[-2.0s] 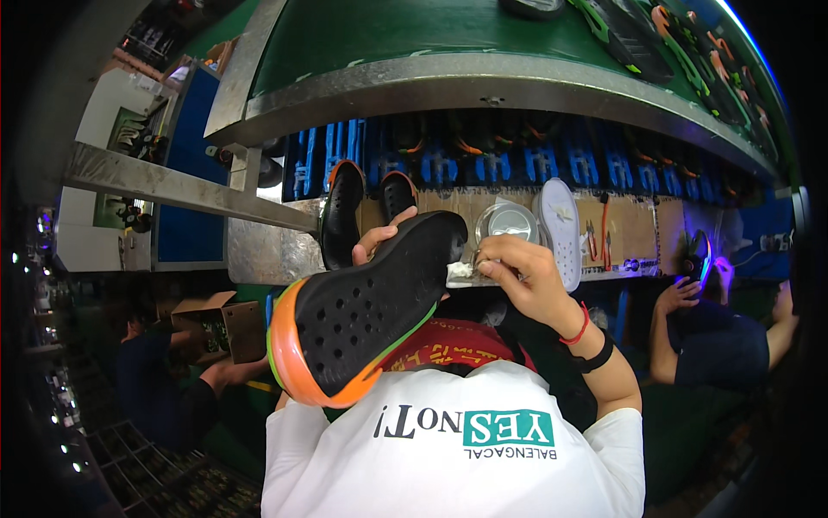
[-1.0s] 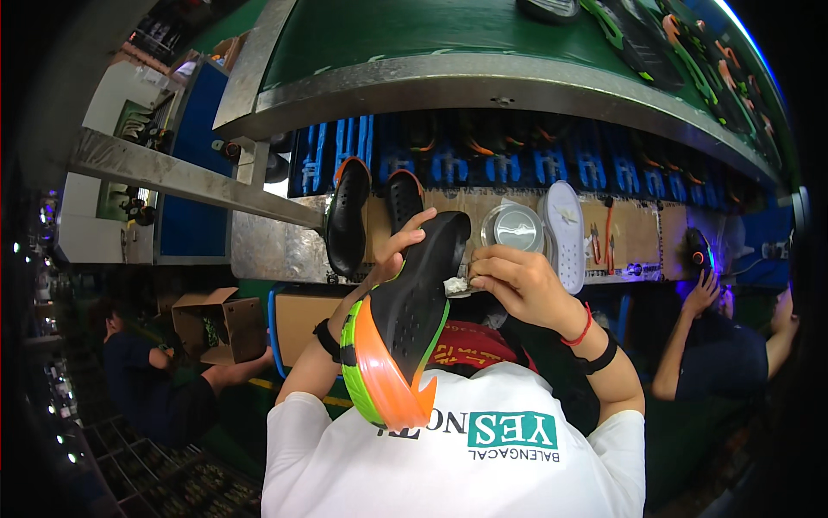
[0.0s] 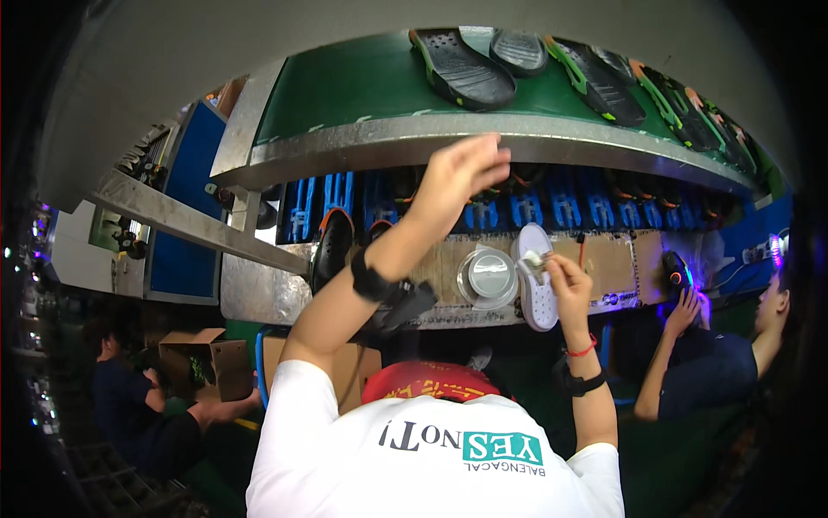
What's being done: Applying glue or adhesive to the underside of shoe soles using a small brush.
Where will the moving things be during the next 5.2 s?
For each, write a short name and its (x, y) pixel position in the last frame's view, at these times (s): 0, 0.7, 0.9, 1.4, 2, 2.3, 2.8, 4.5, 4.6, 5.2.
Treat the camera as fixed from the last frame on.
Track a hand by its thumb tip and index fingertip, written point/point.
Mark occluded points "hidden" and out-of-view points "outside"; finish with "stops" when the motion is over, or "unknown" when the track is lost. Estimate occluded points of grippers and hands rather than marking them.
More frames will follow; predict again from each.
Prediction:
small glue brush with white tip: (536, 263) (488, 290) (487, 292) (466, 290) (446, 312) (441, 318) (460, 286) (450, 276) (450, 276) (494, 265)
black sole with orange-green trim: (379, 233) (382, 278) (384, 288) (363, 286) (385, 337) (385, 339) (379, 338) (416, 251) (415, 251) (440, 229)
left hand: (484, 152)/(496, 148) (369, 308)/(385, 301) (358, 296)/(398, 295) (416, 340)/(409, 291) (441, 328)/(378, 269) (431, 317)/(394, 260) (433, 342)/(401, 265) (427, 334)/(391, 255) (427, 334)/(391, 254) (438, 306)/(419, 232)
right hand: (548, 266)/(545, 259) (488, 288)/(491, 287) (490, 288)/(493, 287) (482, 289)/(479, 283) (461, 308)/(461, 302) (457, 311)/(456, 305) (476, 289)/(477, 280) (469, 277)/(470, 269) (468, 277)/(469, 269) (515, 266)/(515, 260)

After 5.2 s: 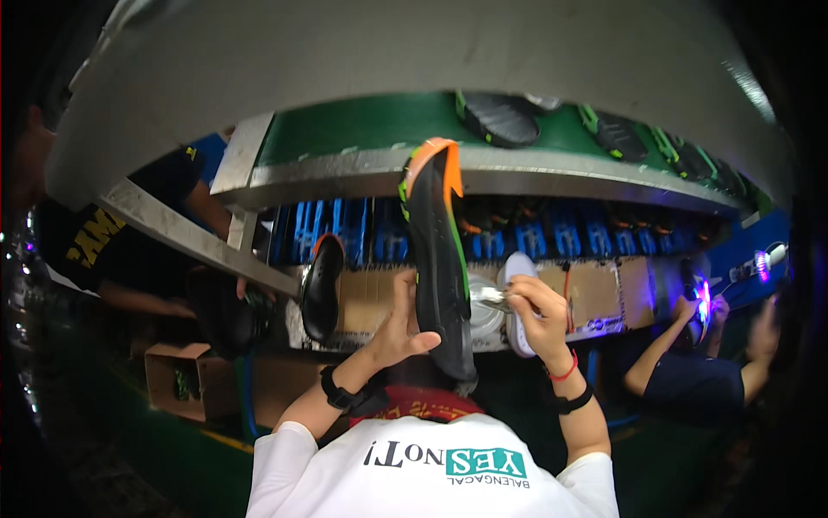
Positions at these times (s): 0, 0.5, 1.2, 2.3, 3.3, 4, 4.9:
small glue brush with white tip: (493, 297) (561, 286) (461, 322) (448, 333) (477, 309) (468, 315) (419, 319)
black sole with orange-green trim: (440, 259) (519, 132) (491, 108) stops
black sole with orange-green trim: (322, 287) (322, 287) (322, 287) (322, 287) (322, 287) (313, 297) (334, 275)
black sole with orange-green trim: hidden hidden (246, 298) (271, 369) (370, 249) stops
stack of black soles with orange-green trim: hidden hidden hidden (278, 340) (398, 259) stops
left hand: (440, 337)/(421, 263) (529, 73)/(534, 63) (236, 346)/(258, 341) (305, 416)/(302, 399) (338, 323)/(309, 311) (285, 317)/(317, 306) (395, 369)/(389, 316)
right hand: (514, 298)/(514, 292) (574, 291)/(571, 282) (473, 318)/(470, 317) (457, 331)/(457, 330) (484, 307)/(486, 307) (471, 312)/(473, 311) (437, 320)/(437, 310)

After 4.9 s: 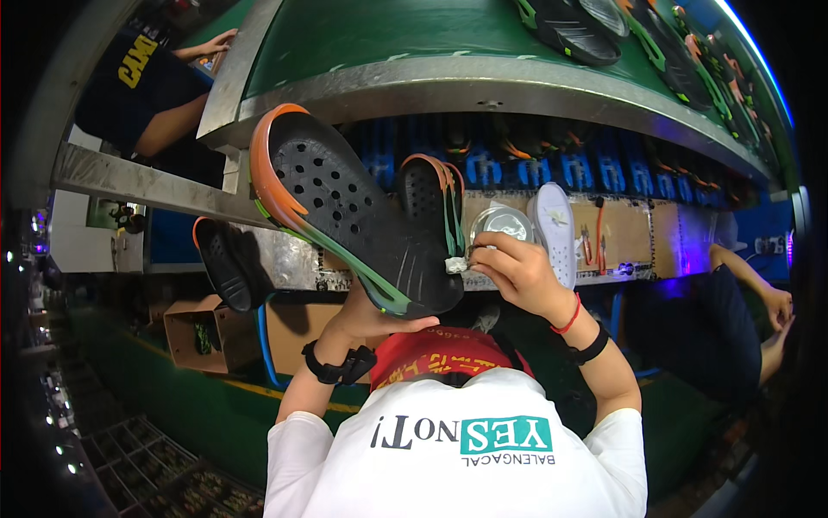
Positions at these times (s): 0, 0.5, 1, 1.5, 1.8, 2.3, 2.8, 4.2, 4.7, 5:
small glue brush with white tip: (459, 265) (465, 274) (461, 264) (453, 247) (450, 239) (448, 276) (441, 279) (452, 264) (511, 239) (550, 224)
black sole with orange-green trim: (356, 218) (362, 230) (359, 215) (367, 215) (367, 214) (357, 327) (371, 334) (344, 231) (363, 222) (459, 114)
left hand: (432, 324)/(424, 263) (437, 324)/(435, 281) (433, 331)/(420, 257) (435, 339)/(422, 259) (436, 342)/(427, 263) (341, 259)/(381, 234) (363, 269)/(390, 236) (388, 256)/(394, 218) (420, 314)/(396, 244) (461, 210)/(473, 124)
right hand: (479, 266)/(480, 256) (485, 272)/(482, 263) (481, 266)/(480, 255) (473, 249)/(476, 237) (473, 244)/(477, 232) (472, 270)/(471, 264) (463, 273)/(463, 266) (474, 257)/(471, 251) (528, 231)/(521, 225) (563, 226)/(557, 218)

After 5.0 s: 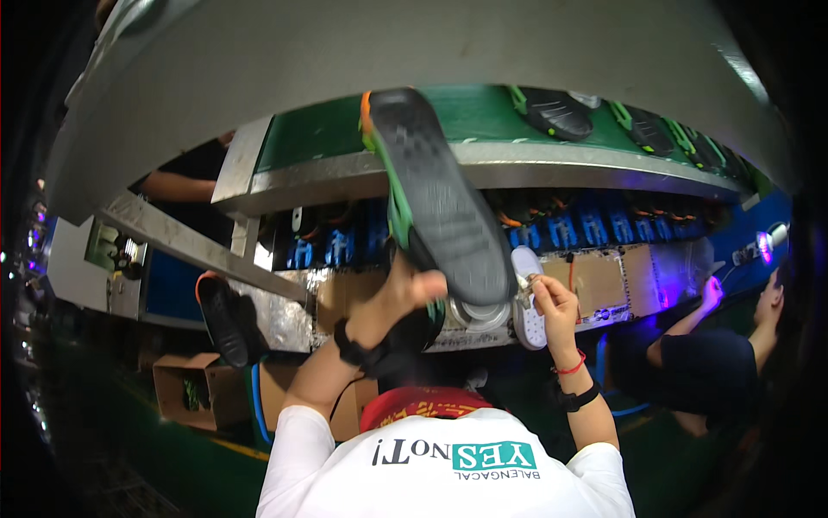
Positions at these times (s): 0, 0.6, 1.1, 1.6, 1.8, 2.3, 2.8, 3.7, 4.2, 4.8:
small glue brush with white tip: (524, 285) (479, 303) (480, 304) (486, 302) (484, 305) (487, 311) (463, 319) (458, 324) (465, 305) (452, 336)
black sole with orange-green trim: (440, 201) (498, 107) stops
black sole with orange-green trim: (397, 262) (397, 262) (397, 262) (397, 262) (444, 287) (455, 265) (421, 273) (393, 328) (383, 333) (383, 349)
left hand: (441, 278)/(451, 208) (391, 314)/(378, 289) (385, 329)/(376, 306) (390, 320)/(384, 319) (390, 320)/(387, 319) (377, 312)/(423, 309) (428, 360)/(416, 297) (391, 301)/(405, 282) (426, 345)/(396, 277) (392, 304)/(402, 282)
right hand: (535, 285)/(530, 279) (481, 302)/(481, 298) (486, 303)/(485, 301) (492, 302)/(493, 302) (489, 305)/(490, 304) (492, 309)/(493, 308) (480, 317)/(477, 309) (472, 322)/(472, 316) (481, 307)/(482, 300) (468, 332)/(467, 326)

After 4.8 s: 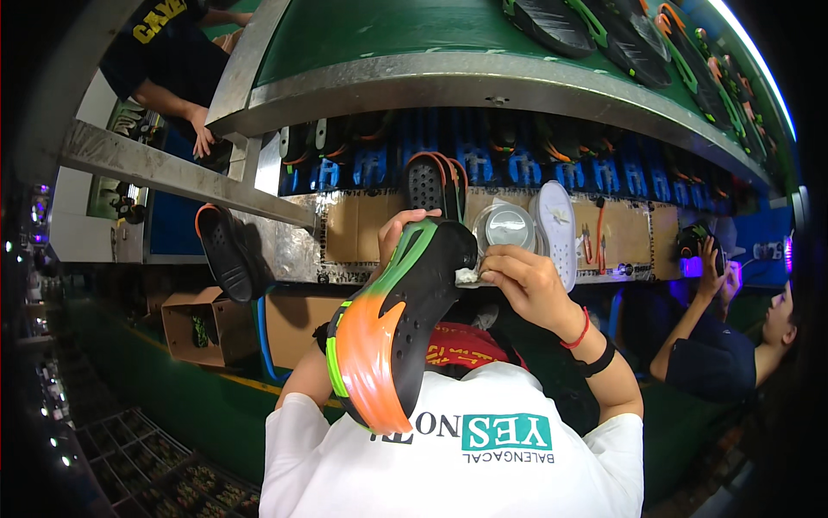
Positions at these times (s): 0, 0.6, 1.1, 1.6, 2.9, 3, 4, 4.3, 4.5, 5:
small glue brush with white tip: (470, 277) (493, 238) (545, 236) (501, 242) (568, 245) (564, 244) (463, 241) (453, 244) (453, 243) (475, 253)
black sole with orange-green trim: (399, 317) (408, 210) (477, 187) (468, 189) (482, 74) (471, 45) hidden hidden hidden hidden
black sole with orange-green trim: (225, 253) (225, 253) (225, 253) (225, 253) (225, 253) (225, 253) hidden hidden hidden (319, 242)
left hand: (401, 235)/(413, 209) (456, 281)/(453, 231) (452, 285)/(447, 193) (472, 295)/(437, 184) (425, 57)/(504, 58) (415, 14)/(506, 19) (367, 146)/(358, 130) (357, 159)/(351, 144) (353, 166)/(349, 152) (335, 223)/(334, 212)
right hand: (489, 274)/(488, 267) (510, 242)/(507, 235) (562, 230)/(562, 226) (520, 243)/(524, 235) (586, 248)/(585, 246) (583, 249)/(581, 246) (475, 236)/(476, 228) (464, 239)/(465, 232) (462, 238)/(462, 232) (482, 252)/(481, 249)

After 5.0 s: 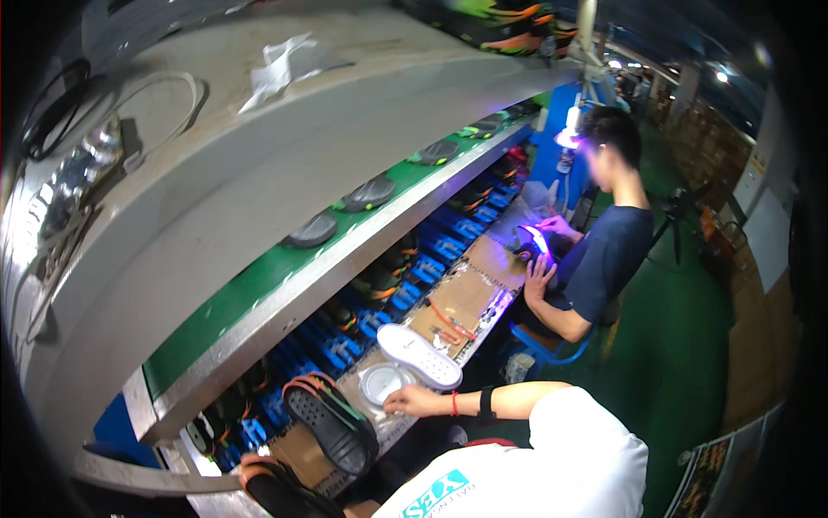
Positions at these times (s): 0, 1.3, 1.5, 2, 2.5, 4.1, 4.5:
small glue brush with white tip: (384, 414) (396, 394) (381, 397) (353, 428) (363, 433) (342, 430) (349, 446)
black sole with orange-green trim: (285, 492) (299, 468) (291, 448) (285, 426) (285, 419) (327, 510) (353, 505)
black sole with orange-green trim: (305, 499) (243, 463) stops
left hand: (283, 471)/(275, 464) (310, 493)/(296, 476) (356, 475)/(279, 456) (364, 467)/(283, 433) (368, 465)/(285, 430) (307, 470)/(301, 439) (285, 472)/(298, 444)
right hand: (387, 410)/(386, 409) (397, 387)/(399, 386) (386, 389)/(384, 388) (366, 421)/(359, 416) (371, 421)/(367, 419) (353, 413)/(348, 408) (358, 432)/(353, 430)

